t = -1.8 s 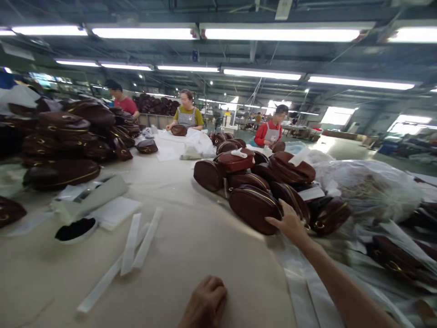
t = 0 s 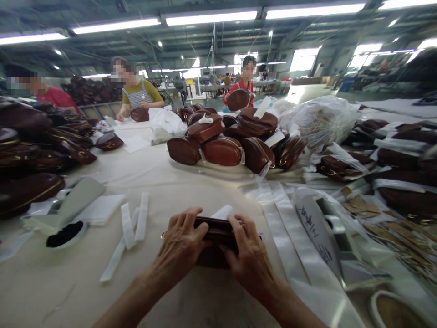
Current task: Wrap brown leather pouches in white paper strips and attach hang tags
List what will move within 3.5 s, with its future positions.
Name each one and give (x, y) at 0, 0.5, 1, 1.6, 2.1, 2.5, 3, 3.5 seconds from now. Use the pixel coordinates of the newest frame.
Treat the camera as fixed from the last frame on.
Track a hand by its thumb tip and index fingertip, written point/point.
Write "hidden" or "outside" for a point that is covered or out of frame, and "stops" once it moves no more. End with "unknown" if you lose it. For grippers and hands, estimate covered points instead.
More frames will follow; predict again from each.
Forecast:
brown leather pouch: (214, 241) (200, 238) (199, 240) (203, 241) (206, 240) (206, 241) (205, 239) (203, 237)
long white paper strip: hidden hidden hidden hidden (275, 221) (279, 225) (287, 253) (287, 253)
left hand: (206, 231)/(205, 228) (195, 224)/(207, 218) (197, 241)/(192, 231) (197, 232)/(195, 224) stops
right hand: (227, 240)/(226, 217) (181, 286)/(175, 257) (206, 241)/(211, 228) (227, 219)/(229, 213) (262, 205)/(262, 203) (263, 199)/(264, 195) (279, 223)/(276, 212) (407, 323)/(404, 307)

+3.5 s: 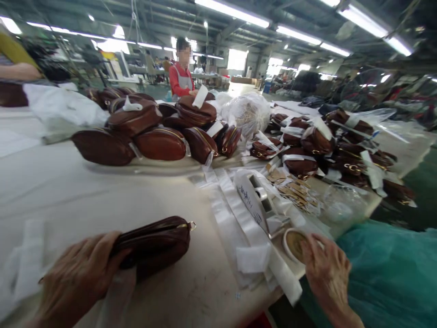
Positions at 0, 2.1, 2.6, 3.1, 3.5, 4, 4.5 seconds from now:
brown leather pouch: (140, 251) (182, 245) (174, 244) (167, 242) (181, 239) stops
short folded white paper strip: (29, 258) (29, 258) (29, 258) (23, 237) (160, 194) (140, 227) (140, 227)
left hand: (122, 249)/(122, 237) (174, 221)/(170, 223) unknown

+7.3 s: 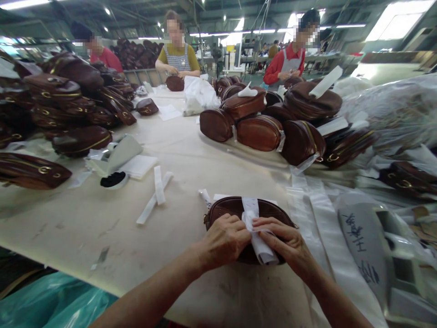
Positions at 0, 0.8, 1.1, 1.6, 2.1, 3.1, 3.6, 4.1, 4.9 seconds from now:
brown leather pouch: (249, 228) (247, 226) (247, 227) (244, 220) stops
long white paper strip: (251, 214) (250, 218) (249, 218) (252, 227) (249, 222) hidden hidden (251, 228) (254, 226)
folded white paper strip: hidden hidden hidden hidden hidden hidden (375, 177) (345, 205) (278, 267)
left hand: (249, 237)/(244, 240) (263, 275)/(258, 251) (263, 277)/(260, 251) (250, 266)/(255, 257) (243, 262)/(252, 259) unknown
right hand: (260, 234)/(253, 234) (263, 257)/(256, 244) (262, 271)/(253, 249) (276, 276)/(272, 256) (266, 265)/(252, 253) (379, 188)/(374, 184) (377, 182)/(377, 182) unknown

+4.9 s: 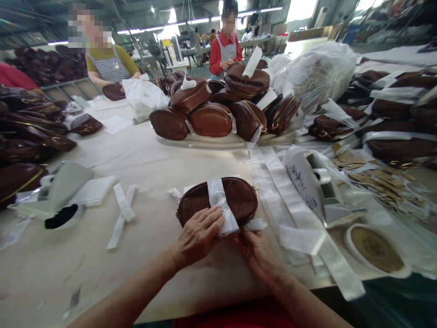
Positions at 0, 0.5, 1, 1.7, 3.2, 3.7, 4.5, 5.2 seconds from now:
long white paper strip: (221, 203) (220, 200) (220, 197) (218, 198) (216, 201) (216, 202) (218, 205) (222, 215)
folded white paper strip: (246, 227) (250, 220) (251, 217) (185, 230) stops
left hand: (223, 235)/(225, 221) (224, 232)/(225, 216) (222, 225)/(226, 214) (220, 224)/(224, 215) (219, 231)/(226, 220) (220, 230)/(226, 219) (219, 233)/(224, 222) (222, 227)/(225, 222)
right hand: (241, 225)/(241, 226) (240, 220)/(240, 221) (241, 215)/(240, 219) (253, 248)/(234, 238) (238, 237)/(231, 241) (241, 231)/(231, 234) (242, 241)/(228, 243) (246, 265)/(233, 270)

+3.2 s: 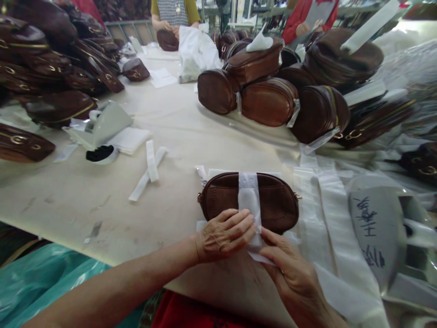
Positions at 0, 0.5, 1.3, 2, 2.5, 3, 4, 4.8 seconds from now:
long white paper strip: (249, 202) (249, 204) (250, 208) (251, 220) (250, 219) (249, 197) (250, 188) (253, 195)
left hand: (245, 239)/(256, 229) (245, 238)/(257, 228) (243, 240)/(253, 231) (247, 234)/(252, 230) (243, 233)/(253, 226) (240, 233)/(243, 233) (249, 225)/(258, 215) (248, 223)/(260, 217)
right hand: (264, 256)/(255, 256) (273, 254)/(259, 250) (268, 264)/(252, 257) (270, 299)/(249, 290) (276, 268)/(254, 262) (252, 199)/(249, 203) (255, 193)/(257, 198) outside

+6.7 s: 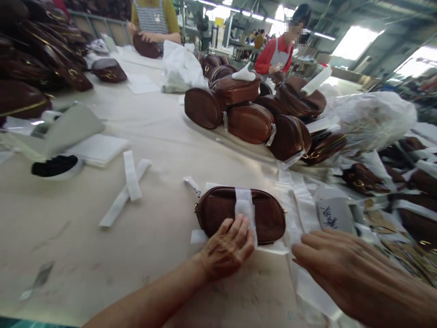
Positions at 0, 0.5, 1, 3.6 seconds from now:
piece of clear tape: (273, 251) (248, 212) (248, 206) hidden
right hand: (307, 258)/(313, 272) (252, 202)/(252, 207) (243, 195)/(243, 189) (379, 217)/(383, 216)

